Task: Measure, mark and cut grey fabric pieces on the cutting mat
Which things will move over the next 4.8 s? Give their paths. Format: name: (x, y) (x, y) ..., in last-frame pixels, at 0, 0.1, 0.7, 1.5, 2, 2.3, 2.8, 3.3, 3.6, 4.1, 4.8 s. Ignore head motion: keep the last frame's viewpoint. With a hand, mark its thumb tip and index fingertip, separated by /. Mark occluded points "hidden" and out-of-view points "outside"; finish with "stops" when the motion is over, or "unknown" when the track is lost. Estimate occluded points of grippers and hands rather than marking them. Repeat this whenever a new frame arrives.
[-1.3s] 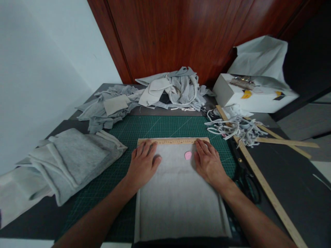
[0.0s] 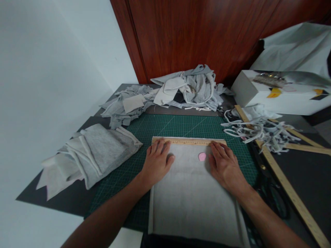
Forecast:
left hand: (172, 156)/(171, 143) (172, 156)/(171, 143) (171, 155)/(171, 143) (171, 153)/(172, 143) (177, 151)/(176, 142) (178, 150)/(180, 141) (178, 152)/(180, 140) stops
right hand: (210, 156)/(208, 143) (210, 157)/(208, 143) (210, 156)/(208, 143) (210, 155)/(208, 143) (210, 155)/(208, 143) (209, 159)/(202, 149) (204, 160)/(199, 159) stops

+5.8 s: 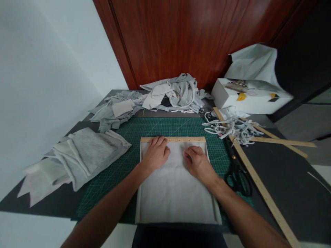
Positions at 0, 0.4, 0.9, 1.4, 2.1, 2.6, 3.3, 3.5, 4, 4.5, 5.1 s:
short wooden ruler: (173, 140) (185, 143) (193, 142) (193, 142) (191, 140) (184, 138) (185, 138) stops
pink tailor's chalk: (186, 154) (188, 153) (192, 153) (194, 151) (206, 142) (210, 142) stops
left hand: (166, 148)/(169, 142) (172, 147)/(174, 139) (180, 146)/(177, 149) (184, 144)/(181, 140) (194, 145)/(189, 145) (196, 148)/(198, 140) stops
right hand: (188, 155)/(183, 156) (186, 155)/(184, 153) (188, 152)/(186, 152) (191, 150)/(187, 150) (203, 143)/(200, 143) (208, 143)/(206, 143) (207, 142)/(204, 142) stops

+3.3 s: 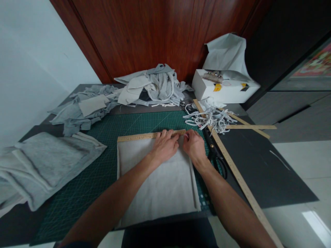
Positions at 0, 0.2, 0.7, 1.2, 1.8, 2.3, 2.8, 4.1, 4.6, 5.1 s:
short wooden ruler: (153, 136) (153, 135) (155, 135) (155, 135) (155, 135) (155, 135) (155, 135) (157, 150) (140, 161) (140, 161)
pink tailor's chalk: (186, 136) (186, 136) (187, 136) (188, 135) (187, 135) (187, 136) (187, 135) (167, 188) (144, 215) (144, 215)
rectangular grey fabric piece: (155, 172) (155, 172) (155, 172) (155, 172) (155, 172) (155, 172) (155, 172) (155, 172) (154, 173) (147, 162)
left hand: (176, 142)/(178, 138) (177, 142)/(179, 136) (176, 142)/(179, 135) (176, 142)/(179, 136) (176, 142)/(178, 136) (176, 142)/(178, 136) (176, 142)/(179, 135) (155, 144)/(160, 137) (150, 149)/(149, 139) (142, 142)/(141, 133)
right hand: (187, 136)/(185, 136) (187, 138)/(184, 139) (187, 137)/(184, 138) (187, 136)/(183, 137) (186, 136)/(183, 137) (186, 137)/(184, 137) (186, 136)/(184, 137) (159, 157)/(157, 155) (176, 163)/(174, 154) (178, 153)/(176, 142)

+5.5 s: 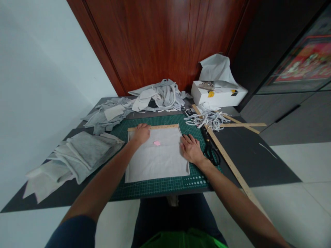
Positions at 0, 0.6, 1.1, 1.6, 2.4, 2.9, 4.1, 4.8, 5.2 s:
short wooden ruler: (154, 127) (155, 126) (167, 146) (181, 150) (178, 146) (183, 143) (182, 143) (180, 145) (173, 149)
left hand: (148, 131)/(151, 129) (148, 129)/(151, 129) (157, 127)/(159, 131) (174, 142)/(180, 138) (180, 149)/(180, 137) (180, 152)/(181, 137) (183, 151)/(180, 136) (177, 145)/(176, 136) (149, 141)/(149, 133)
right hand: (182, 145)/(181, 138) (183, 145)/(181, 138) (183, 144)/(181, 138) (183, 144)/(181, 138) (181, 140)/(178, 133) (183, 138)/(179, 132) (183, 143)/(177, 133) stops

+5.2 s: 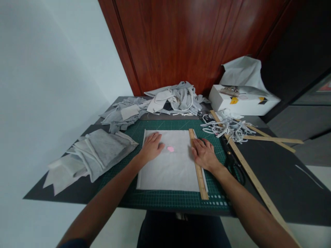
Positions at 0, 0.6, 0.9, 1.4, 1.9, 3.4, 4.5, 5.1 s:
short wooden ruler: (198, 162) (198, 158) (198, 157) (198, 157) (198, 156) (197, 151) stops
rectangular grey fabric piece: (170, 158) (170, 154) (172, 149) stops
left hand: (162, 144)/(162, 136) (162, 139)/(162, 132) (162, 139)/(162, 131) (162, 139)/(162, 132) (162, 139)/(162, 131) (195, 153)/(199, 145) stops
right hand: (193, 148)/(192, 140) (192, 146)/(190, 138) (192, 145)/(190, 137) (193, 144)/(190, 137) (193, 144)/(190, 136) (199, 143)/(195, 137) stops

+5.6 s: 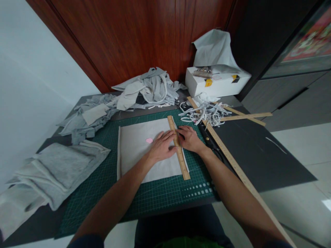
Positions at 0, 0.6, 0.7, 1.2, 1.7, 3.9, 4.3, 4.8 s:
pink tailor's chalk: (149, 141) (149, 141) (149, 141) (149, 141) (149, 141) (178, 119) (176, 120) (175, 118)
left hand: (176, 148)/(179, 137) (176, 147)/(178, 136) (176, 148)/(178, 136) (177, 150)/(178, 138) (174, 142)/(177, 137) (176, 139)/(175, 131) (177, 142)/(176, 129) (177, 143)/(176, 128)
right hand: (179, 136)/(175, 131) (179, 136)/(175, 131) (179, 135)/(175, 131) (179, 136)/(175, 131) (180, 134)/(176, 131) (177, 119)/(178, 121) (174, 120)/(175, 121) (175, 118)/(175, 118)

